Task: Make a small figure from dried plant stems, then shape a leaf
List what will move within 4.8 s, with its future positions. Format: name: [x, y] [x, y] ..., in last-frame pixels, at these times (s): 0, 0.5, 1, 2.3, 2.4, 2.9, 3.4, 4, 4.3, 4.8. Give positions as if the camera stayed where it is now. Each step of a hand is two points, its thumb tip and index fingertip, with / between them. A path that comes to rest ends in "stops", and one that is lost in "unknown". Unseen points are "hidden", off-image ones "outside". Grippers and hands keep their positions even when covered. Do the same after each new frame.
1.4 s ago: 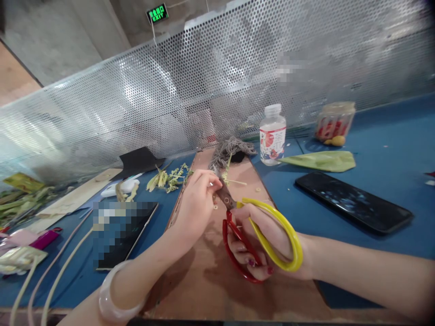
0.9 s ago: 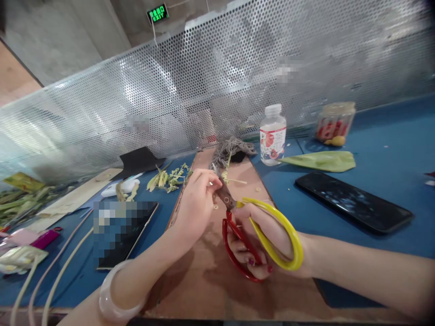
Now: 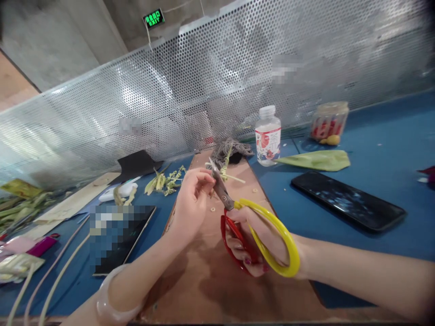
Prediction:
right hand: [227, 218]/[238, 238] [225, 220]/[237, 239] [226, 221]/[238, 239] [224, 224]/[236, 239] [225, 225]/[235, 237] [223, 226]/[235, 238] [224, 223]/[235, 239] [223, 219]/[234, 236] [223, 220]/[227, 235] [225, 215]/[231, 230]

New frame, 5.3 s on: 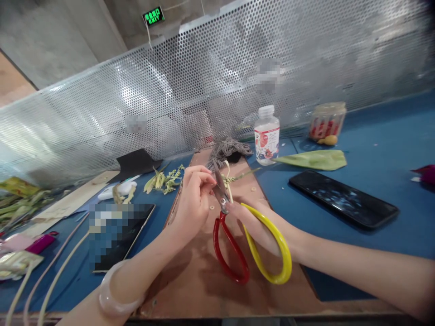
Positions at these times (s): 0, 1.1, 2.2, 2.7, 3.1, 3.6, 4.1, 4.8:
right hand: [228, 203]/[226, 212] [228, 201]/[243, 223] [230, 201]/[233, 222] unknown

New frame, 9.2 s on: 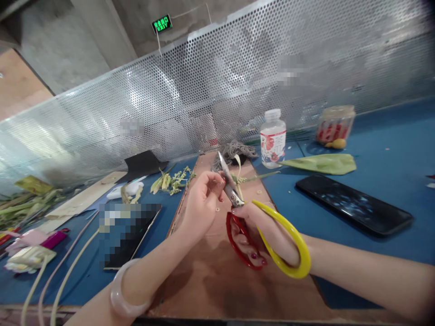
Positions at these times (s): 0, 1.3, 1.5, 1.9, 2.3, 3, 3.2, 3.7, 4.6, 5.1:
left hand: [223, 182]/[222, 186] [217, 176]/[218, 183] [215, 176]/[216, 182] [219, 179]/[220, 185] [221, 180]/[220, 186] [221, 180]/[221, 187] stops

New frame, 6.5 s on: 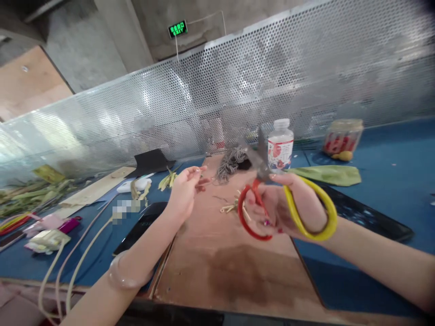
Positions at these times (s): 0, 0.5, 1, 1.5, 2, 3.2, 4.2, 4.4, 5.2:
scissors with red and yellow handles: [273, 188] [280, 167] [289, 187] [288, 182] stops
small woven plant-stem figure: [235, 206] [235, 206] [235, 206] [241, 205] [233, 182] [235, 188] stops
right hand: [267, 178]/[261, 199] [266, 166]/[268, 178] [281, 184]/[289, 180] [255, 204]/[252, 202] [244, 192]/[246, 197] [245, 190]/[242, 192] [248, 189]/[242, 191] [247, 190]/[240, 190] [246, 195]/[243, 196]

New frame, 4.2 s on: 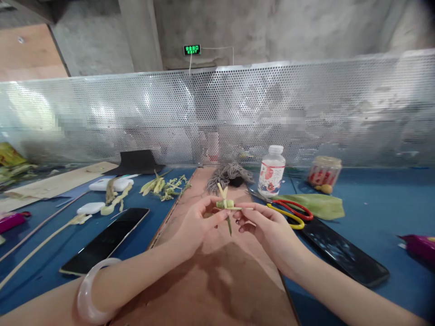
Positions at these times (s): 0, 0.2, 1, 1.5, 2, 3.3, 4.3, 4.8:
scissors with red and yellow handles: [279, 206] [279, 206] [279, 206] [274, 205] [275, 200] [265, 214] [260, 219] [260, 219]
small woven plant-stem figure: [227, 205] [227, 205] [227, 206] [221, 200] [213, 192] [213, 190] [223, 202] [223, 204]
left hand: [229, 212]/[229, 205] [228, 211]/[228, 205] [229, 213]/[228, 207] [223, 207]/[222, 201] [215, 194]/[212, 189] [211, 194]/[210, 192] [220, 207]/[218, 204] [221, 207]/[220, 205]
right hand: [244, 208]/[237, 209] [243, 208]/[235, 208] [241, 214]/[237, 215] [264, 208]/[265, 205] [276, 206]/[281, 203] [254, 218]/[259, 217] [249, 225]/[254, 224] [248, 224]/[256, 226]

